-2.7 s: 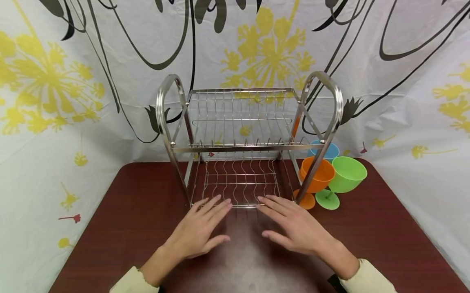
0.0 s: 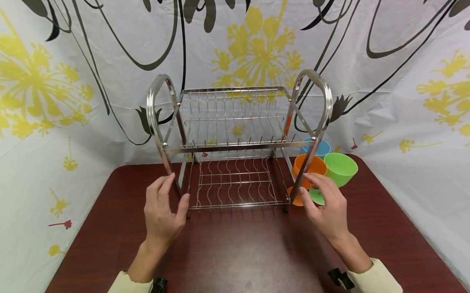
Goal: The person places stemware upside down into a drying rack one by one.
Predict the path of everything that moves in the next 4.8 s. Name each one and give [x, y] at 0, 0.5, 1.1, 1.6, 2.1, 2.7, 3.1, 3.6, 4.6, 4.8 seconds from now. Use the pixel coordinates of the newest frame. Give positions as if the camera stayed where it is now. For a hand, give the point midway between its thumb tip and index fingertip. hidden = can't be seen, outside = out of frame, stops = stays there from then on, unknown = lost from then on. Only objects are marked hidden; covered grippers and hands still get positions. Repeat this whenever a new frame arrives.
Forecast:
left hand: [184, 184] [175, 180] [175, 173] [173, 170] [174, 170] [176, 171] stops
right hand: [307, 182] [317, 178] [329, 174] [341, 171] [347, 170] [349, 171] [347, 169] [346, 168] [353, 169] [354, 170]

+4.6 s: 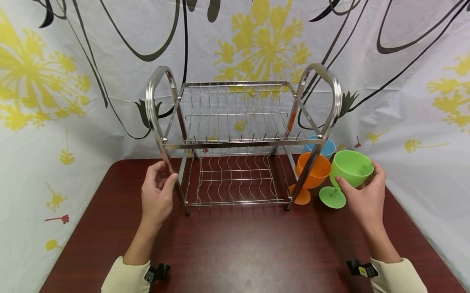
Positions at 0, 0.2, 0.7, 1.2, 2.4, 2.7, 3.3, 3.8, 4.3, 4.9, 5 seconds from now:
green plastic goblet: [347, 175] [348, 176] [349, 180] [348, 183] [325, 190] [321, 189] [307, 188] [293, 188] [282, 187] [273, 183] [272, 183]
right hand: [359, 169] [360, 170] [360, 174] [360, 179] [339, 186] [334, 186] [319, 184] [304, 184] [293, 183] [285, 180] [283, 180]

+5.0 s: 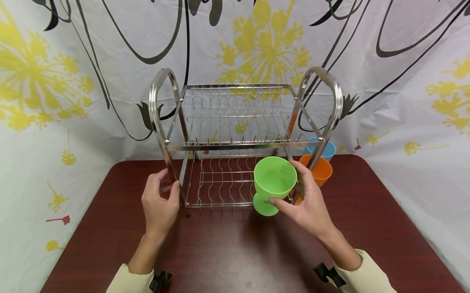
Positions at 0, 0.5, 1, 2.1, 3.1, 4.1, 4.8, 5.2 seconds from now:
green plastic goblet: [273, 184] [265, 182] [261, 183] [248, 189] [240, 192] [237, 190] stops
left hand: [178, 175] [177, 176] [175, 177] [205, 180] [216, 177] [228, 180] [234, 182] [235, 182]
right hand: [284, 181] [276, 179] [272, 181] [259, 192] [251, 202] stops

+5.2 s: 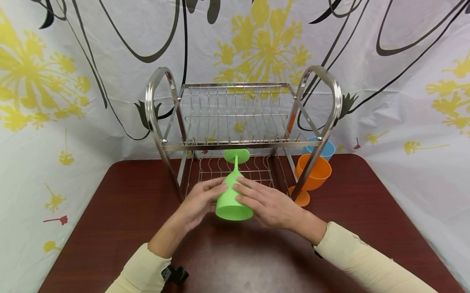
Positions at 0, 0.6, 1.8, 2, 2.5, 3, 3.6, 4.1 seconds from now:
left hand: [233, 182] [233, 181] [234, 181] [235, 182] [238, 184] [242, 186] [244, 189] [244, 191]
right hand: [247, 202] [249, 200] [248, 198] [249, 195] [249, 188] stops

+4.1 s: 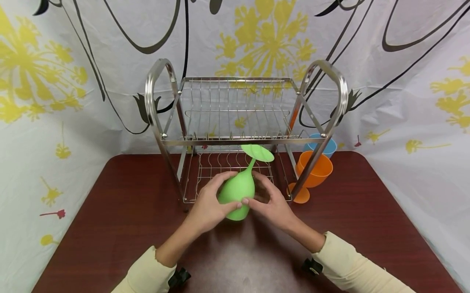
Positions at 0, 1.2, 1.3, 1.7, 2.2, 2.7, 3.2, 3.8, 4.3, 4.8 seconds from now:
green plastic goblet: [241, 184] [247, 186] [248, 185] [250, 185] [254, 185] [257, 181] [258, 176] [261, 169] [265, 160] [271, 142]
left hand: [244, 188] [229, 185] [227, 184] [218, 185] [201, 180] [189, 177] [179, 175] [173, 169] [173, 165] [176, 161]
right hand: [250, 186] [254, 191] [254, 191] [257, 190] [262, 190] [264, 187] [265, 182] [269, 177] [272, 167] [282, 144]

